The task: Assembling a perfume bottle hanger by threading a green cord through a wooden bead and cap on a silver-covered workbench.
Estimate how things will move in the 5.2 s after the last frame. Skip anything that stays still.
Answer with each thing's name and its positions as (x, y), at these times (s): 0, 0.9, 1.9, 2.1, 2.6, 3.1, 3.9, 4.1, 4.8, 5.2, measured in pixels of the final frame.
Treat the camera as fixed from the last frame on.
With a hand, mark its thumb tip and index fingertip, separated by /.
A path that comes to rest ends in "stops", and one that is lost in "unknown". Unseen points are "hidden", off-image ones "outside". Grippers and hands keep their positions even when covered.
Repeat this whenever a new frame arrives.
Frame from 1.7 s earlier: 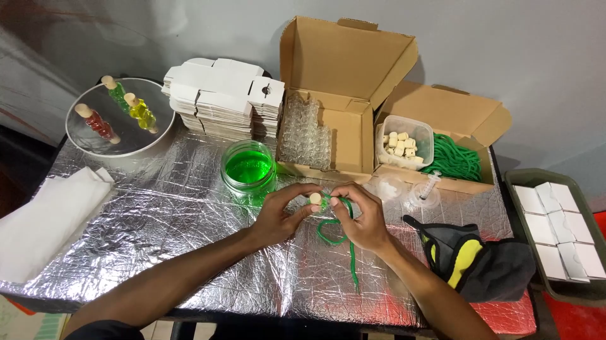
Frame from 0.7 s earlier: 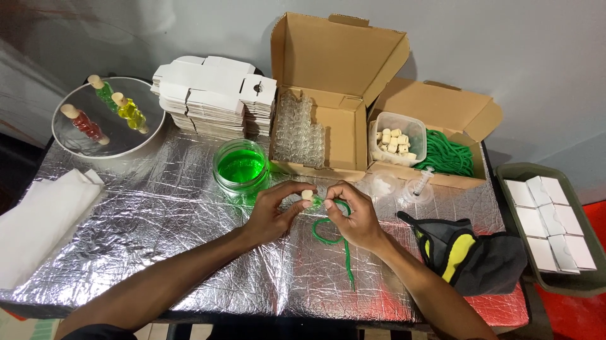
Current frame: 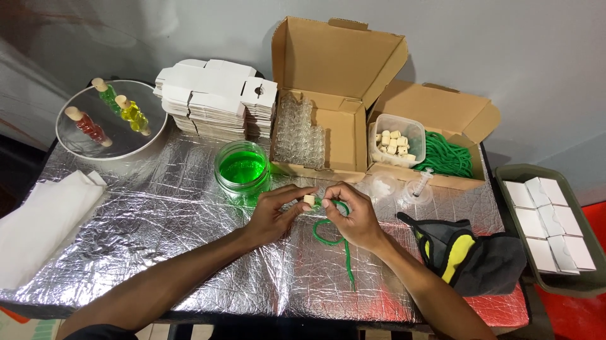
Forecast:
wooden bottle cap: (309, 200) (313, 199) (313, 202) (311, 198) (319, 218) (313, 212) (311, 206) stops
green cord: (335, 232) (335, 234) (329, 249) (327, 246) (329, 260) (324, 261) (316, 257) stops
left hand: (309, 204)/(315, 190) (313, 207)/(317, 192) (315, 209)/(319, 194) (313, 207)/(315, 191) (321, 227)/(321, 216) (316, 220)/(315, 209) (315, 214)/(315, 199) (315, 214)/(315, 202) (316, 210)/(317, 196) (311, 209)/(303, 201)
right hand: (324, 202)/(325, 203) (323, 203)/(323, 204) (317, 206)/(316, 217) (327, 198)/(325, 189) (315, 222)/(316, 213) (319, 213)/(319, 209) (318, 207)/(320, 206) (319, 206)/(318, 209) (326, 203)/(323, 210) (325, 201)/(321, 201)

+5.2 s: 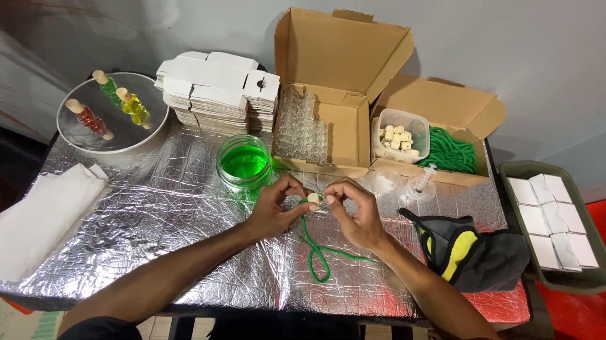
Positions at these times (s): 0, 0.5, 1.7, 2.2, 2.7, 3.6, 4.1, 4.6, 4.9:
wooden bottle cap: (313, 198) (314, 200) (310, 201) (308, 196) (314, 204) (332, 200) (347, 188) (324, 198) (335, 188)
green cord: (317, 249) (319, 253) (316, 221) (331, 191) (329, 202) (320, 200) (333, 199) (330, 204) (320, 203)
left hand: (313, 205)/(305, 196) (316, 207)/(306, 200) (315, 209)/(314, 183) (312, 201)/(315, 189) (317, 210)/(314, 194) (316, 206)/(322, 189) (315, 206)/(326, 186) (307, 215)/(315, 211) (320, 211)/(333, 217)
right hand: (328, 197)/(323, 196) (324, 205)/(324, 203) (322, 204)/(317, 197) (392, 173)/(383, 172) (345, 209)/(343, 180) (328, 203)/(322, 193) (343, 193)/(338, 183) (315, 205)/(320, 191) (332, 194)/(330, 182)

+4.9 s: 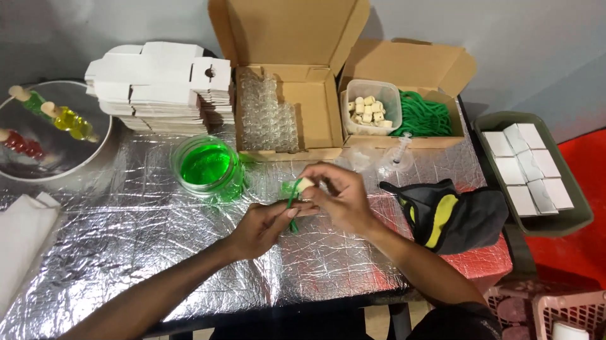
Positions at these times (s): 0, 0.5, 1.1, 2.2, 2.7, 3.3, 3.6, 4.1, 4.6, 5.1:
wooden bottle cap: (305, 185) (316, 178) (340, 153) (321, 167) (352, 145) (372, 132) (373, 136) (371, 137) (357, 151) (300, 204)
green cord: (292, 204) (292, 197) (304, 187) (314, 203) (324, 191) (329, 181) (330, 183) (329, 181) (330, 196) (306, 223)
left hand: (293, 213)/(308, 216) (292, 222)/(304, 202) (302, 228)/(306, 220) (307, 235)/(309, 238) (305, 239)/(313, 234) (299, 226)/(302, 224) (296, 225)/(298, 227) (296, 224)/(299, 225) (296, 227)/(305, 211) (296, 229)/(290, 208)
right hand: (302, 194)/(300, 179) (316, 182)/(312, 169) (344, 156)/(337, 142) (320, 173)/(316, 158) (350, 151)/(351, 134) (375, 137)/(370, 120) (377, 138)/(368, 125) (384, 132)/(365, 122) (363, 149)/(349, 140) (296, 214)/(297, 192)

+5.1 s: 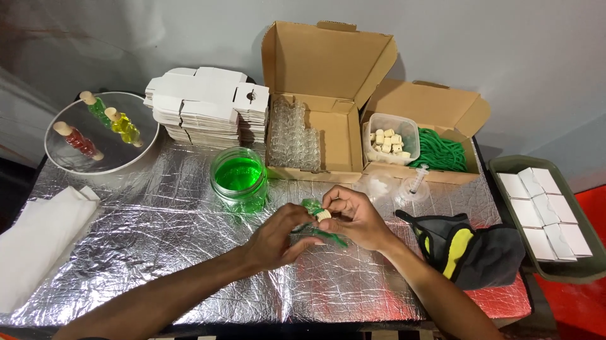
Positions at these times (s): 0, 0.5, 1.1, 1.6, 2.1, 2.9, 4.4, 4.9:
wooden bottle cap: (324, 216) (315, 223) (305, 232) (295, 211) (294, 206) hidden hidden hidden
green cord: (328, 235) (315, 248) (313, 226) (327, 202) (338, 188) (329, 192) (307, 238) (306, 240)
left hand: (317, 241)/(314, 219) (316, 243)/(311, 227) (311, 237)/(311, 229) (301, 213)/(303, 192) (299, 206)/(302, 197) (297, 201)/(293, 193) (314, 224)/(317, 214) (311, 220)/(315, 216)
right hand: (320, 225)/(322, 206) (311, 240)/(303, 208) (308, 247)/(314, 240) (347, 197)/(340, 207) (372, 177)/(370, 172) (374, 174)/(377, 166) (322, 220)/(320, 213) (331, 213)/(323, 208)

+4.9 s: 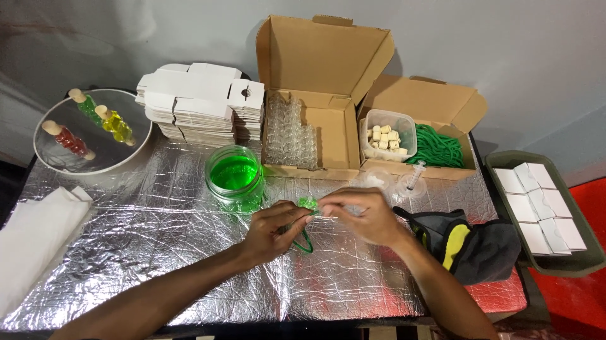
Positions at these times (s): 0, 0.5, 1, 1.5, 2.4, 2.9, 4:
right hand: (329, 211)/(321, 205) (380, 137)/(375, 134) (374, 139)/(375, 138) (378, 133)/(375, 143) (372, 136)/(375, 127) (377, 139)/(380, 132) (342, 211)/(332, 200)

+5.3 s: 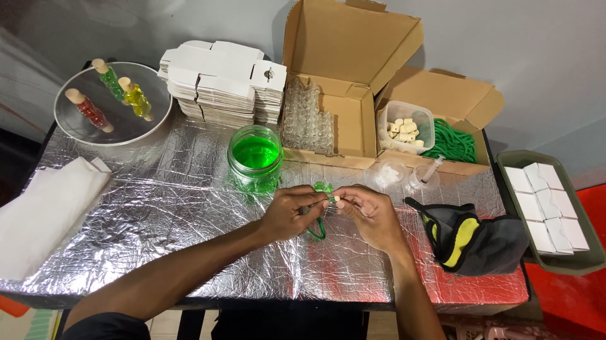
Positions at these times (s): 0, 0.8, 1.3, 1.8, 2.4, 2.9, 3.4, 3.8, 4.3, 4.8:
green cord: (317, 228) (317, 227) (311, 216) (312, 218) (316, 224) (395, 197) (385, 214) (364, 223) (351, 221) (336, 231)
small wooden bead: (337, 198) (334, 200) (334, 198) (331, 201) (335, 204) (328, 202) (336, 208) (340, 209) (337, 210) (335, 213)
left hand: (324, 204)/(331, 199) (324, 204)/(331, 201) (328, 204)/(326, 188) (327, 205)/(326, 190) (332, 205)/(338, 196) (329, 215)/(331, 204) (331, 219)/(333, 205) (333, 222)/(337, 203) (334, 216)/(335, 206) (338, 213)/(340, 205)
right hand: (340, 205)/(332, 194) (337, 206)/(330, 196) (337, 206)/(331, 194) (336, 205)/(327, 196) (336, 207)/(338, 189) (463, 198)/(471, 206) (443, 227)/(441, 218) (353, 223)/(357, 199) (338, 216)/(330, 216) (343, 214)/(337, 223)

